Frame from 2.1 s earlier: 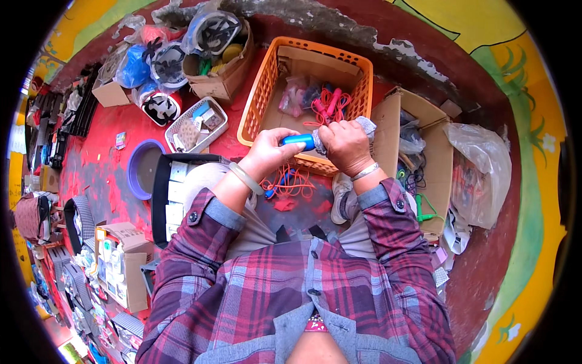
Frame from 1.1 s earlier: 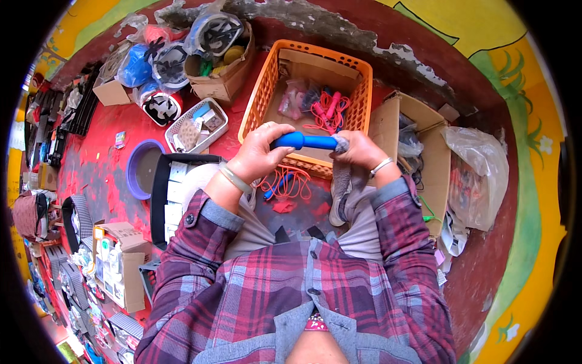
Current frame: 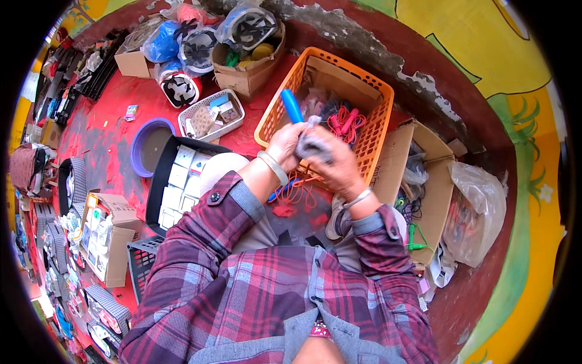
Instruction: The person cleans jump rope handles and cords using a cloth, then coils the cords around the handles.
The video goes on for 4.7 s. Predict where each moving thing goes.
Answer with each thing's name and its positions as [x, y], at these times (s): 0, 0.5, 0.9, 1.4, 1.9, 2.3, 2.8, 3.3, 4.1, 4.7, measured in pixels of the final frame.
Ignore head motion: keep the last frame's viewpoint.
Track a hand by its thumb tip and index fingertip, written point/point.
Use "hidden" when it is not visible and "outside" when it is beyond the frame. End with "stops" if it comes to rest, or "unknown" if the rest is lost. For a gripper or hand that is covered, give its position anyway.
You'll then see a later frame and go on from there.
orange jump rope with blue handles: [295, 113] [281, 114] [291, 109] [309, 118] [308, 123] [315, 101] [344, 145] [334, 130] [366, 128] [348, 173]
grey cleaning cloth: [313, 145] [329, 149] [310, 133] [342, 135] [343, 155] [318, 141] [377, 142] [366, 135] [340, 140] [371, 143]
left hand: [306, 121]/[313, 124] [287, 104]/[289, 108] [303, 116]/[313, 118] [323, 124]/[330, 132] [312, 109]/[315, 120] [315, 123]/[329, 128] [343, 142]/[348, 151] [341, 156]/[337, 140] [339, 171]/[343, 151] [350, 192]/[353, 184]
right hand: [307, 160]/[311, 132] [327, 158]/[327, 142] [311, 158]/[312, 129] [336, 135]/[343, 126] [362, 128]/[347, 129] [318, 152]/[317, 132] [396, 125]/[388, 117] [396, 123]/[382, 113] [349, 136]/[346, 131] [391, 132]/[380, 126]

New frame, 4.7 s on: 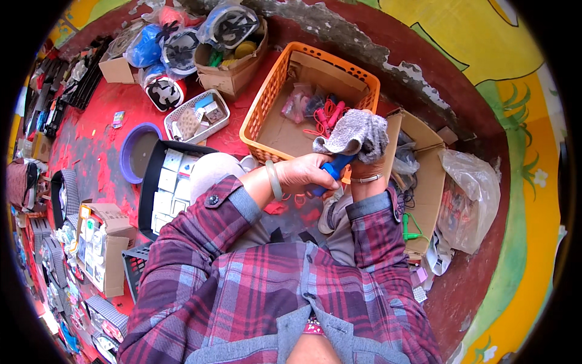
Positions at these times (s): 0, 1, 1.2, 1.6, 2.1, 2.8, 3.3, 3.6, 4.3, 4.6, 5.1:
orange jump rope with blue handles: [335, 167] [285, 103] [293, 89] [282, 104] [287, 106] [298, 104] [251, 106] [190, 115] [269, 70] [301, 81] [285, 74]
grey cleaning cloth: [356, 135] [353, 126] [304, 143] [323, 145] [305, 147] [297, 157] [288, 179] [284, 194] [296, 163] [308, 140] [298, 139]
left hand: [337, 186]/[341, 178] [288, 102]/[295, 105] [300, 106]/[309, 105] [280, 95]/[293, 102] [292, 101]/[303, 111] [300, 110]/[301, 118] [249, 106]/[258, 113] [185, 113]/[200, 114] [261, 74]/[281, 78] [295, 88]/[309, 94] [284, 71]/[293, 81]
right hand: [377, 123]/[365, 117] [382, 116]/[358, 106] [309, 133]/[301, 117] [329, 124]/[313, 124] [301, 141]/[294, 137] [296, 152]/[287, 152] [285, 175]/[276, 180] [283, 194]/[273, 196] [309, 148]/[296, 146] [310, 111]/[288, 122] [298, 118]/[286, 124]

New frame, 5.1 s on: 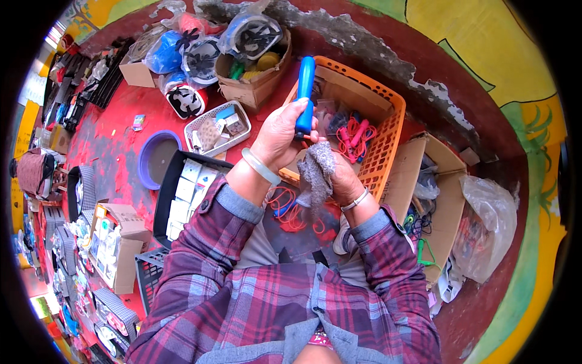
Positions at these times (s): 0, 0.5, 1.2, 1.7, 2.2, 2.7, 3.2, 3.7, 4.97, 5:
orange jump rope with blue handles: [305, 100] [221, 89] [287, 95] [323, 109] [291, 113] [262, 132] [272, 138] [279, 105] [275, 119] [274, 122]
grey cleaning cloth: [316, 171] [318, 187] [354, 163] [340, 145] [307, 160] [319, 205] [353, 203] [339, 163] [315, 185] [314, 187]
left hand: [303, 98]/[314, 108] [214, 72]/[225, 78] [239, 85]/[242, 88] [301, 105]/[313, 123] [279, 86]/[288, 93] [212, 73]/[217, 74] [170, 89]/[187, 80] [215, 94]/[221, 103] [241, 65]/[252, 75] [236, 65]/[247, 74]
right hand: [317, 149]/[304, 154] [312, 176]/[307, 188] [365, 134]/[349, 137] [349, 119]/[336, 117] [313, 132]/[299, 142] [314, 197]/[308, 206] [348, 191]/[338, 198] [352, 134]/[337, 141] [321, 157]/[308, 166] [323, 164]/[306, 170]

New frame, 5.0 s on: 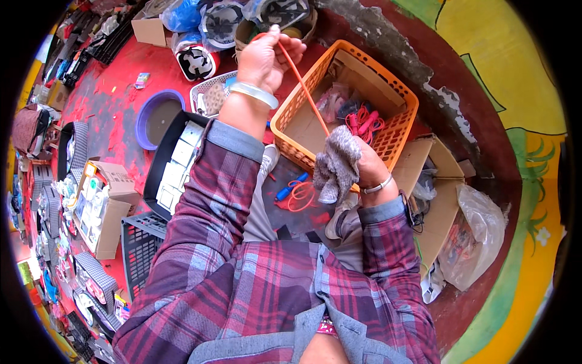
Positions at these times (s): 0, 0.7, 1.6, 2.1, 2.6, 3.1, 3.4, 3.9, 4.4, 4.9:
orange jump rope with blue handles: [306, 90] [287, 108] [331, 74] [314, 87] [292, 99] [362, 86] [350, 90] [333, 101] [311, 122] [334, 118]
grey cleaning cloth: [336, 163] [362, 185] [350, 132] [332, 153] [342, 176] [363, 150] [357, 143] [338, 156] [387, 156] [349, 155]
left hand: [273, 27]/[283, 39] [202, 38]/[220, 35] [344, 77]/[354, 94] [288, 33]/[300, 46] [225, 22]/[238, 27] [317, 53]/[337, 83] [364, 100]/[372, 114] [320, 52]/[331, 71] [277, 37]/[278, 55] [338, 65]/[327, 88]
right hand: [350, 141]/[330, 144] [358, 175]/[351, 177] [360, 102]/[342, 95] [341, 124]/[324, 130] [341, 158]/[331, 173] [377, 127]/[366, 128] [362, 122]/[349, 120] [349, 132]/[334, 136] [384, 135]/[379, 129] [347, 125]/[340, 133]

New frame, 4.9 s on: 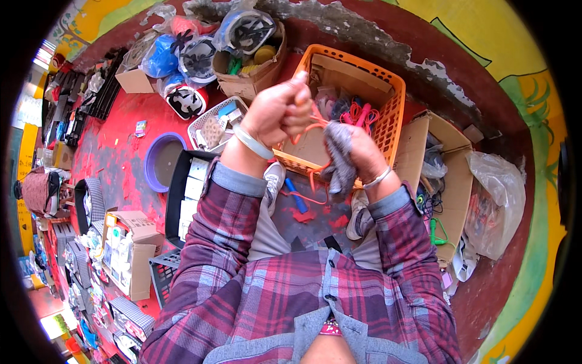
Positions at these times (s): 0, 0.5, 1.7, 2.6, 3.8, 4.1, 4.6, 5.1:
orange jump rope with blue handles: [314, 126] [289, 149] [317, 88] [289, 123] [308, 76] [312, 90] [312, 113] [285, 122]
grey cleaning cloth: [339, 157] [371, 160] [345, 131] [320, 157] [379, 149] [349, 148] [331, 148] [335, 173]
left hand: [300, 75]/[295, 100] [192, 68]/[194, 86] [333, 90]/[349, 98] [239, 63]/[240, 79] [233, 76]/[261, 84] [325, 109]/[343, 119] [295, 81]/[306, 92] [217, 57]/[226, 64]
right hand: [330, 128]/[325, 138] [367, 156]/[377, 157] [347, 106]/[334, 104] [316, 152]/[304, 154] [386, 124]/[377, 139] [346, 120]/[337, 128] [327, 122]/[317, 127] [326, 164]/[317, 169]

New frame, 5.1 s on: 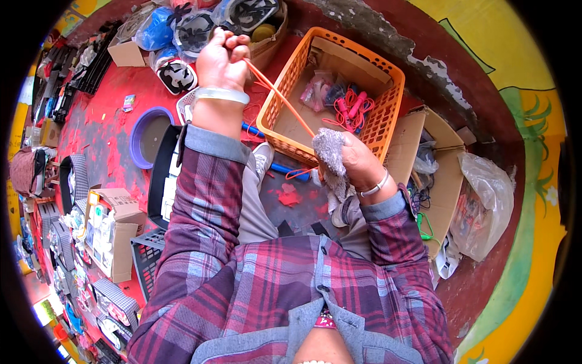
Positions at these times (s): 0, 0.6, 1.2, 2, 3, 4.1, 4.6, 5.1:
orange jump rope with blue handles: [283, 99] [290, 102] [300, 117] [305, 105] [329, 79] [274, 93] [285, 75] [306, 71]
grey cleaning cloth: [331, 157] [386, 176] [401, 215] [398, 131] [344, 128] [347, 165] [364, 146] [337, 127]
left hand: [217, 27]/[225, 35] [170, 41]/[179, 42] [190, 50]/[198, 51] [224, 53]/[236, 67] [327, 69]/[332, 76] [207, 44]/[214, 43] [196, 53]/[219, 47] [330, 75]/[343, 87]
right hand: [323, 146]/[312, 152] [391, 174]/[374, 174] [405, 214]/[389, 209] [413, 97]/[399, 120] [346, 100]/[338, 112] [340, 148]/[330, 156] [366, 123]/[362, 137] [343, 95]/[330, 85]

